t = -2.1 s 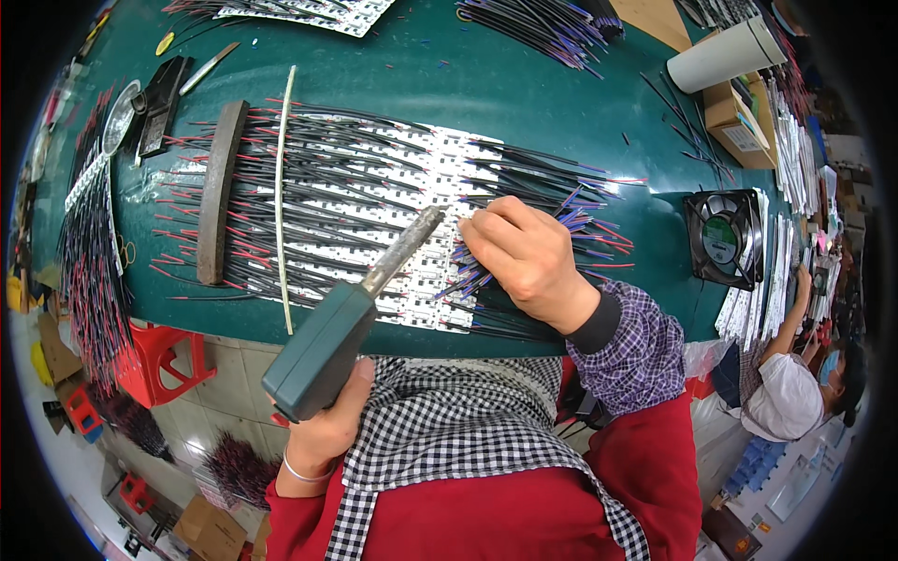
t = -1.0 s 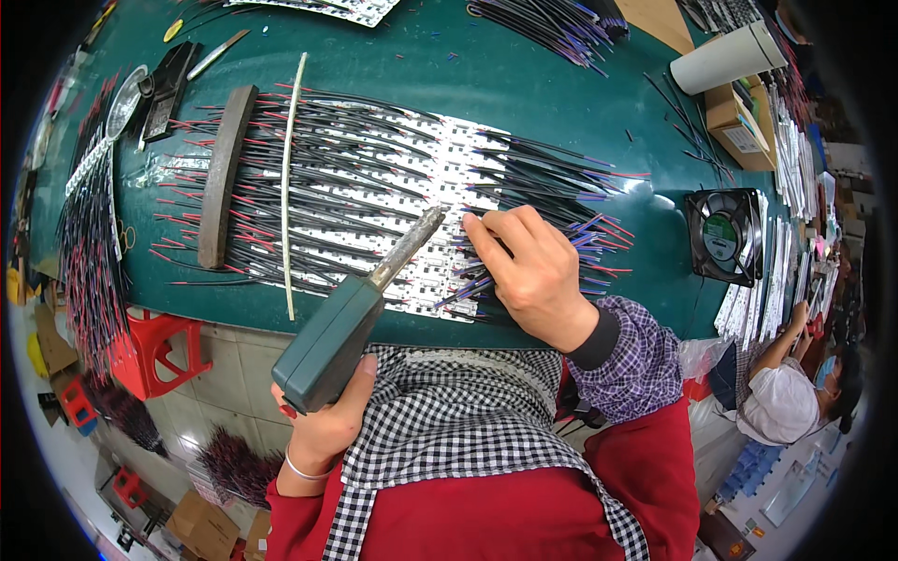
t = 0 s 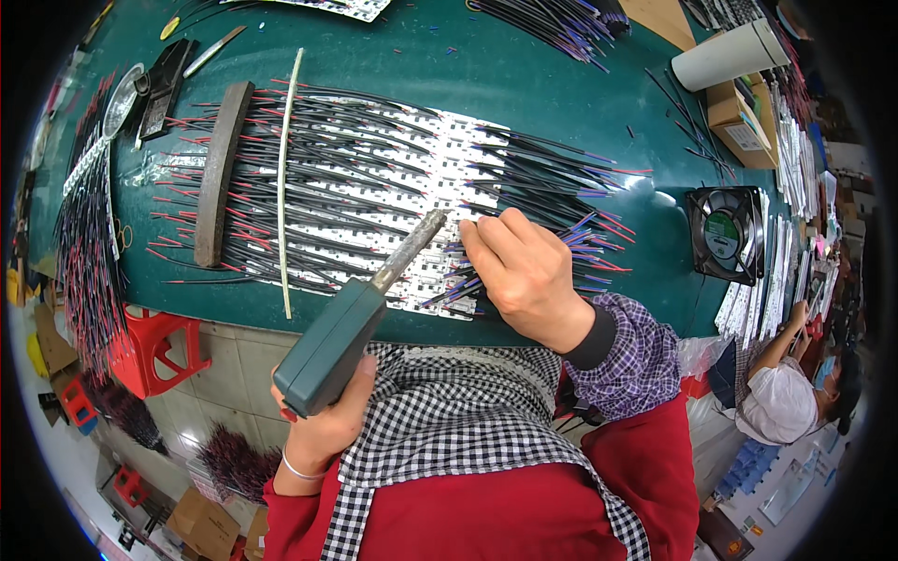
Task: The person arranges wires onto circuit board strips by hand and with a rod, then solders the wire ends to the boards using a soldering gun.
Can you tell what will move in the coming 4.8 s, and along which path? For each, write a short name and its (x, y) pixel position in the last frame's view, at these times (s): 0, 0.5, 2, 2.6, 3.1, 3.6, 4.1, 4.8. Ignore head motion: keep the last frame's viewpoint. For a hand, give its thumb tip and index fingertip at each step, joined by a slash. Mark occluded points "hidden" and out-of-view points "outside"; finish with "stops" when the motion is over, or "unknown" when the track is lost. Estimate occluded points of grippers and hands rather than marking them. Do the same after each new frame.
green soldering gun: (348, 323) (366, 319) (355, 333) (340, 341) (361, 340) (350, 351) (313, 346) (355, 357)
handful of black wires with purple tips: (519, 262) (519, 262) (517, 276) (517, 276) (518, 277) (516, 280) (515, 292) (512, 296)
left hand: (369, 364)/(368, 356) (371, 363)/(366, 344) (370, 372)/(361, 354) (367, 385)/(359, 370) (371, 380)/(363, 358) (369, 390)/(360, 369) (343, 390)/(320, 350) (369, 392)/(358, 366)
right hand: (489, 263)/(471, 228) (491, 261)/(472, 228) (491, 274)/(468, 242) (484, 275)/(466, 242) (486, 273)/(469, 246) (478, 280)/(474, 261) (485, 290)/(458, 247) (476, 292)/(467, 266)

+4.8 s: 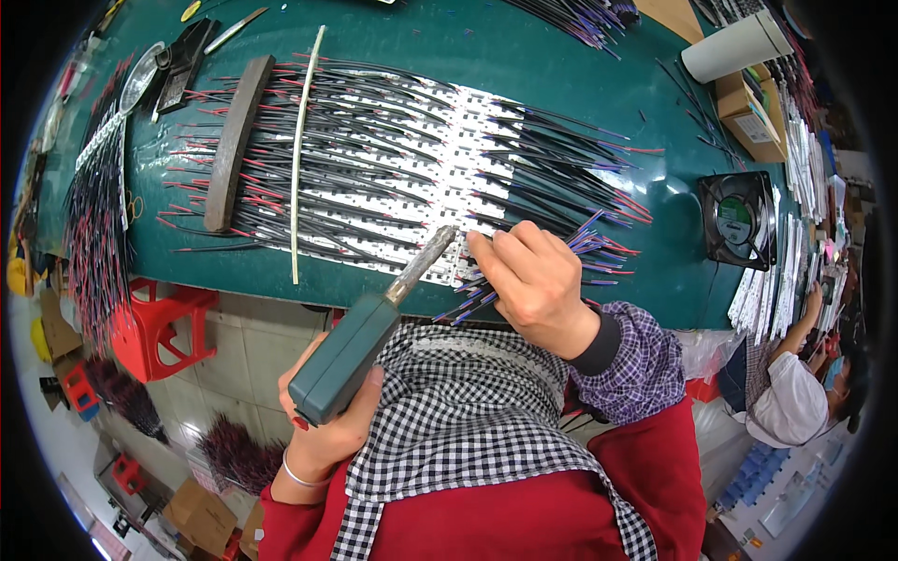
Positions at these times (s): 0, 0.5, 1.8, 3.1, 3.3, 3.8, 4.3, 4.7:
green soldering gun: (361, 334) (369, 332) (339, 342) (367, 340) (367, 338) (364, 343) (370, 342) (332, 343)
left hand: (374, 372)/(364, 343) (376, 375)/(369, 349) (368, 386)/(357, 364) (374, 383)/(368, 363) (374, 382)/(368, 362) (370, 383)/(365, 361) (372, 387)/(367, 371) (368, 393)/(352, 356)

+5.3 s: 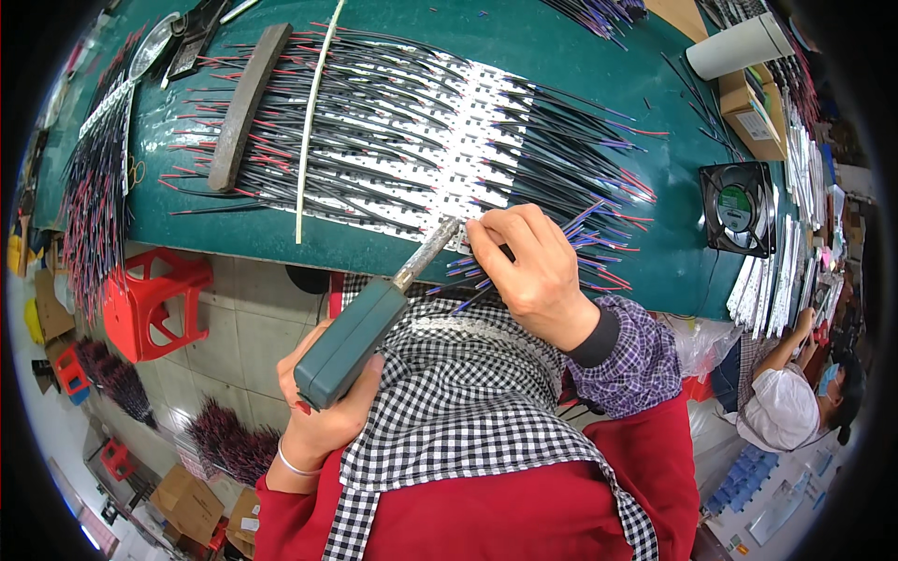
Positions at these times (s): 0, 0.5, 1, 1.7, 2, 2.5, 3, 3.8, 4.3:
green soldering gun: (366, 318) (366, 319) (334, 321) (321, 321) (337, 327) (356, 330) (338, 347) (356, 348) (234, 329)
handful of black wires with purple tips: (522, 259) (521, 259) (521, 257) (524, 276) (525, 277) (522, 274) (522, 274) (519, 287) (519, 290)
left hand: (374, 362)/(367, 340) (371, 366)/(367, 346) (362, 363)/(354, 343) (348, 364)/(333, 325) (361, 363)/(350, 347) (366, 369)/(360, 345) (357, 375)/(351, 353) (364, 386)/(358, 363) (285, 371)/(247, 318)
right hand: (487, 255)/(479, 226) (484, 260)/(478, 227) (484, 258)/(479, 230) (497, 263)/(477, 219) (489, 267)/(475, 231) (483, 266)/(479, 242) (486, 272)/(482, 249) (481, 283)/(476, 256) (482, 290)/(476, 262)

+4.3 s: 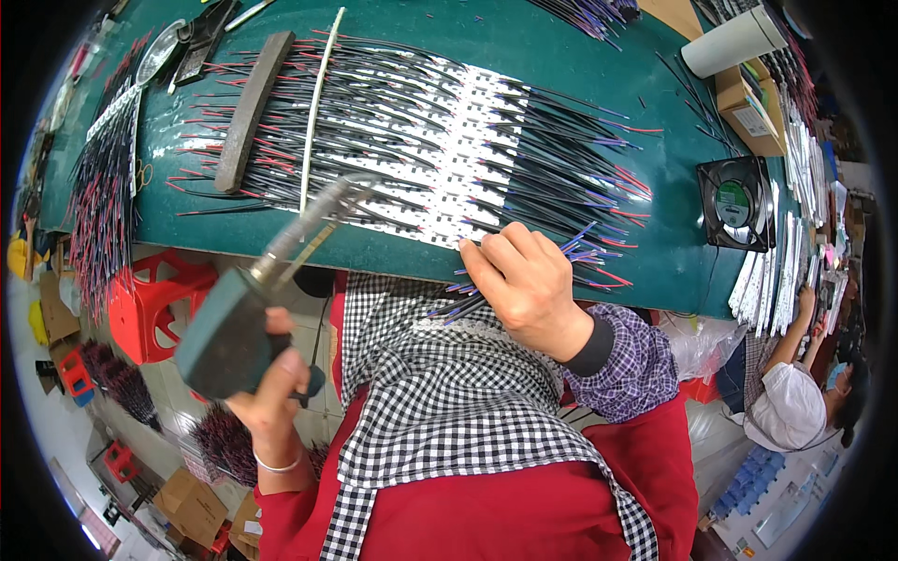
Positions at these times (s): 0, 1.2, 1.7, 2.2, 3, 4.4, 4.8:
green soldering gun: (241, 311) (197, 117) stops
thin white rod: (312, 121) (312, 121) (285, 105) (346, 298) (359, 280) (516, 227) (503, 245)
handful of black wires with purple tips: (519, 278) (566, 14) outside outside (573, 1) (543, 132) (646, 54)
left hand: (290, 356)/(255, 303) (266, 170)/(245, 148) (272, 199)/(272, 178) (331, 389)/(336, 373) (349, 315)/(349, 273) (451, 304)/(495, 245) (421, 308)/(438, 272)
right hand: (484, 278)/(477, 250) outside outside outside outside/(547, 6) (495, 109)/(501, 99) (607, 37)/(603, 15)

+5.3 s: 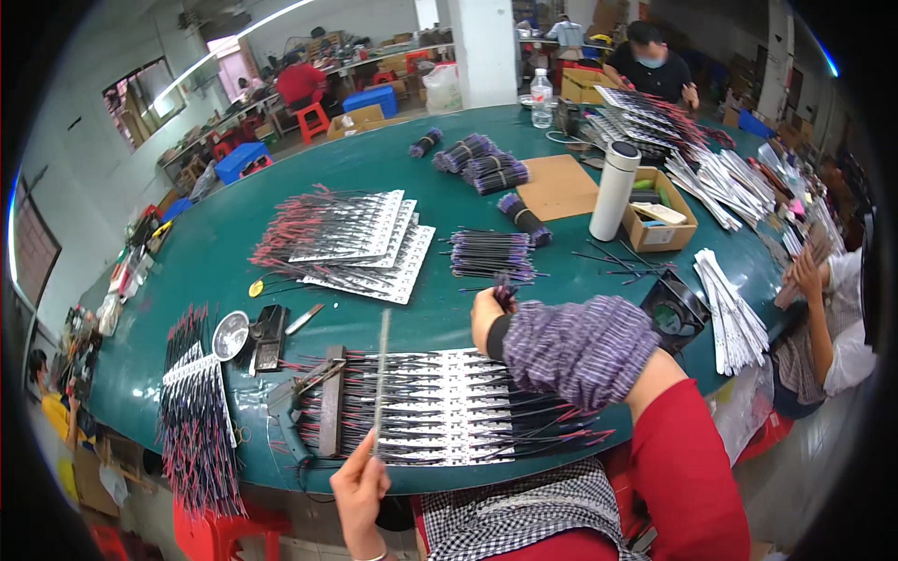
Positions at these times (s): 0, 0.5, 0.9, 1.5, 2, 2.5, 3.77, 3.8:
green soldering gun: (286, 396) (286, 396) (277, 402) (258, 415) (399, 409) (416, 398) stops
handful of black wires with purple tips: (502, 295) (514, 357) (507, 366) (509, 356) (502, 359) stops
left hand: (375, 462)/(369, 435) (368, 440)/(352, 416) (281, 444)/(260, 441) (275, 455)/(270, 428) (418, 451)/(392, 423) (437, 436)/(424, 425) stops
right hand: (500, 321)/(505, 315) (487, 357)/(479, 339) (482, 373)/(474, 356) (500, 363)/(474, 346) (486, 367)/(470, 352) stops

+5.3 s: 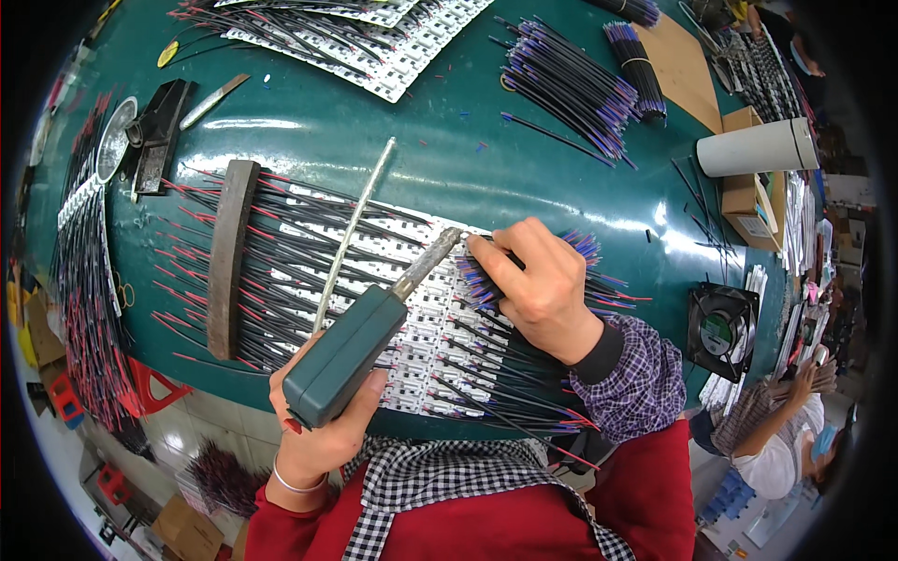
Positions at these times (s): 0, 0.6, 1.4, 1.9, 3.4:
green soldering gun: (363, 331) (369, 326) (189, 404) (332, 355) (365, 352)
handful of black wires with purple tips: (525, 269) (523, 270) (527, 278) stops
left hand: (376, 377)/(362, 346) (379, 379)/(370, 354) (269, 440)/(215, 377) (355, 404)/(331, 358) (379, 395)/(367, 374)
right hand: (494, 268)/(484, 243) (490, 271)/(482, 243) (498, 281)/(484, 246) (503, 289)/(474, 252) (493, 282)/(482, 261)

